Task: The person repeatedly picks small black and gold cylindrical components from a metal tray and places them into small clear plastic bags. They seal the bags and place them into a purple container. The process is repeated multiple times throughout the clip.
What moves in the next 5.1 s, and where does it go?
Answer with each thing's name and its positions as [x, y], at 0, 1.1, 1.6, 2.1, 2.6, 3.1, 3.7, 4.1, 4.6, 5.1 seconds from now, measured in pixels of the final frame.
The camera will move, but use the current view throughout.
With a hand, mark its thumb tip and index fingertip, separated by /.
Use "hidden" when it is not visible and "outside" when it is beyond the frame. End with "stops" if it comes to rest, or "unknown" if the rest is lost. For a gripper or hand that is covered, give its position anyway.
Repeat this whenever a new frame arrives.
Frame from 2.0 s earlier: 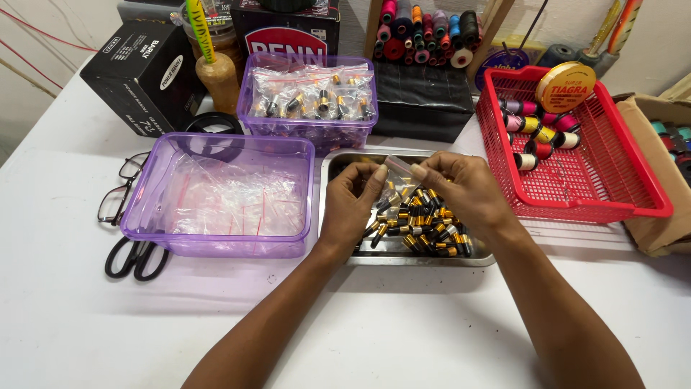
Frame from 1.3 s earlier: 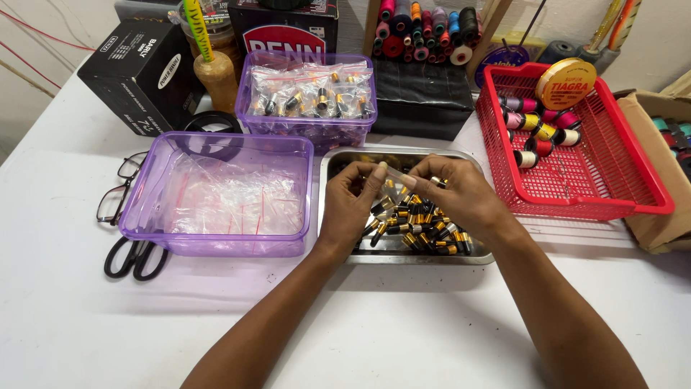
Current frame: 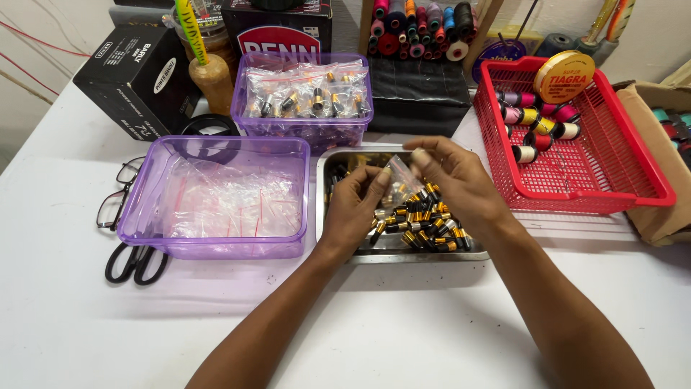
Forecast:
small clear zip bag with component: [401, 180] [403, 196] [400, 203] [397, 189] [397, 163] [385, 162] [295, 94] hidden hidden hidden
left hand: [389, 172]/[395, 180] [394, 176]/[392, 181] [397, 180]/[395, 181] [385, 169]/[387, 165] [403, 182]/[396, 165] [387, 171]/[363, 149] [387, 194]/[399, 219] [380, 190]/[393, 215] [363, 185]/[390, 212] [237, 194]/[241, 184]
right hand: [417, 158]/[404, 148] [415, 183]/[414, 183] [407, 188]/[408, 189] [409, 184]/[409, 187] [415, 159]/[417, 128] [402, 160]/[389, 150] [302, 94]/[293, 82] [281, 108]/[281, 99] [283, 136]/[293, 104] [396, 166]/[387, 138]

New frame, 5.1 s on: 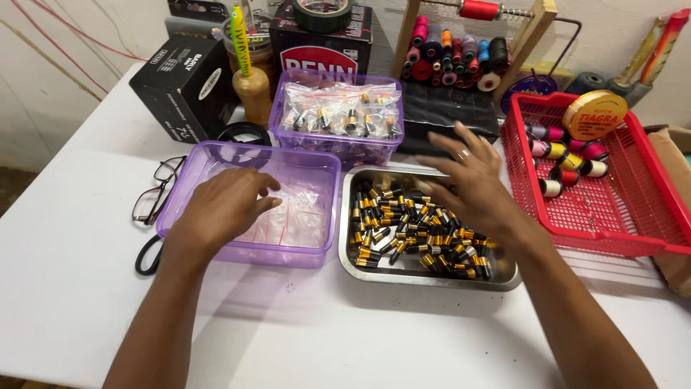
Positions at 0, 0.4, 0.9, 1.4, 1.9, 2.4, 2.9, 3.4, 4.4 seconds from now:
small clear zip bag: hidden hidden hidden hidden [319, 170] [428, 205] [463, 201] [428, 215] [427, 223]
left hand: [270, 203]/[274, 193] [286, 218]/[276, 217] [268, 214]/[270, 212] [305, 225]/[297, 214] [316, 185]/[315, 172] [420, 222]/[422, 194] [461, 213]/[451, 168] [446, 226]/[434, 191] [439, 230]/[440, 194]
right hand: [424, 190]/[418, 162] [462, 220]/[451, 191] [467, 229]/[453, 201] [467, 234]/[454, 205] [461, 232]/[450, 204] [464, 218]/[455, 193] [477, 194]/[478, 185] [442, 216]/[439, 206] [435, 224]/[430, 214]

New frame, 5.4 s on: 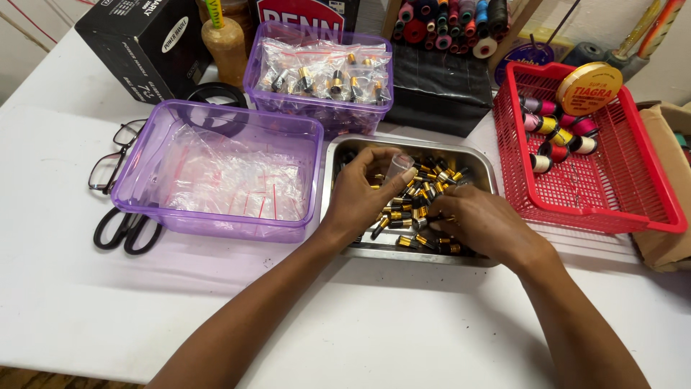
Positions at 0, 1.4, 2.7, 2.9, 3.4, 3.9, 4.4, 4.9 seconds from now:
small clear zip bag: [397, 172] [401, 171] [412, 192] [411, 189] [419, 185] stops
left hand: [417, 175]/[402, 152] [416, 179]/[404, 152] [428, 206]/[427, 171] [427, 203]/[426, 166] [423, 197]/[422, 177] stops
right hand: [443, 228]/[436, 215] [454, 210]/[453, 206] [429, 190]/[435, 176] [429, 186]/[426, 191] [433, 184]/[440, 163] [438, 176]/[435, 183] [441, 171]/[433, 179] [436, 176]/[434, 185]

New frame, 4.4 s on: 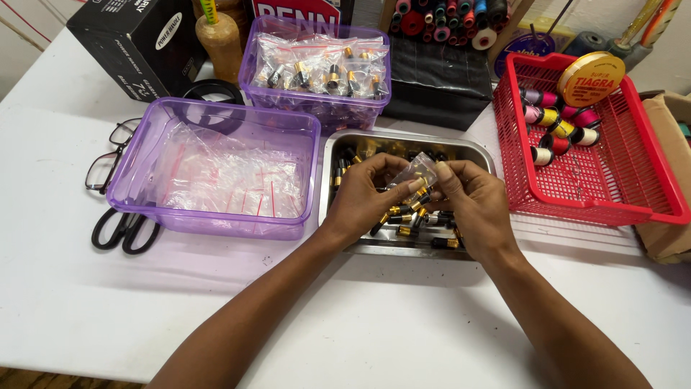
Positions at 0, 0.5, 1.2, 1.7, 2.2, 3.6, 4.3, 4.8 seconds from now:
small clear zip bag: [417, 177] [417, 179] [420, 182] [417, 188] [416, 190] [426, 190] [434, 194] [432, 191]
left hand: [420, 185]/[413, 168] [422, 190]/[416, 172] [424, 194]/[421, 174] [417, 174]/[415, 174] [416, 172]/[416, 177] [419, 172]/[421, 177] [410, 164]/[428, 180] [424, 181]/[421, 183]
right hand: [439, 164]/[431, 173] [434, 169]/[432, 179] [430, 172]/[428, 179] [425, 177]/[423, 185] [425, 178]/[421, 186] [451, 184]/[438, 164] [454, 181]/[452, 182] [444, 178]/[438, 179]

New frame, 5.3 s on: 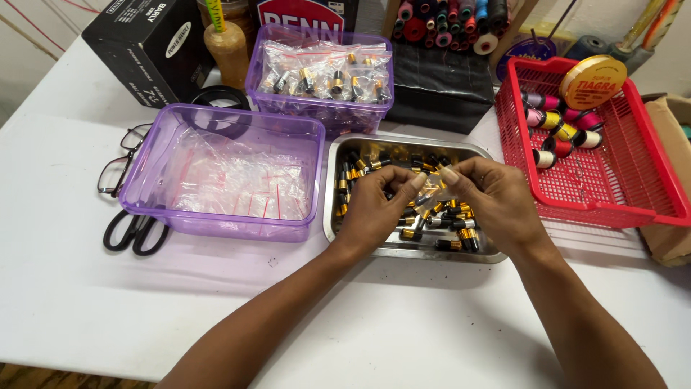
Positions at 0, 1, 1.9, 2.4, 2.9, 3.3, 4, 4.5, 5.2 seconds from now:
small clear zip bag: [432, 193] [403, 171] [371, 166] [373, 165] [367, 53] [360, 61] hidden hidden hidden
left hand: [424, 178]/[421, 182] [399, 178]/[395, 176] [366, 180]/[363, 171] [365, 180]/[364, 173] [377, 187]/[378, 180] [382, 190]/[380, 183] [297, 130]/[296, 125] [242, 211]/[257, 188] [256, 177]/[252, 175]
right hand: [440, 174]/[438, 182] [422, 188]/[412, 176] [387, 167]/[388, 156] [383, 186]/[385, 177] [361, 57]/[372, 64] [348, 48]/[355, 31] [417, 176]/[411, 149] [469, 227]/[466, 214] [463, 232]/[458, 220]

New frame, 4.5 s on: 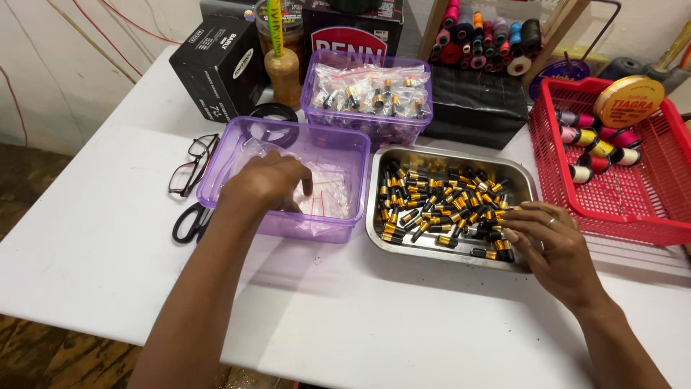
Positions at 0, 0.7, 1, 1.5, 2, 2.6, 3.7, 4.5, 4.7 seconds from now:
small clear zip bag: hidden hidden hidden hidden [333, 193] [483, 210] [451, 197] [452, 203] [455, 210]
left hand: [292, 214]/[304, 194] [309, 182]/[304, 182] [312, 186]/[305, 185] [315, 190]/[306, 196] [331, 188]/[329, 188] [489, 212]/[484, 194] [450, 178]/[455, 191] [454, 184]/[451, 196] [466, 187]/[458, 186]
right hand: [507, 236]/[504, 224] [501, 241]/[496, 229] [500, 243]/[495, 232] [499, 244]/[493, 234] [499, 245]/[492, 235] [521, 228]/[512, 219] [462, 200]/[459, 187] [460, 209]/[460, 193] [463, 206]/[462, 189]

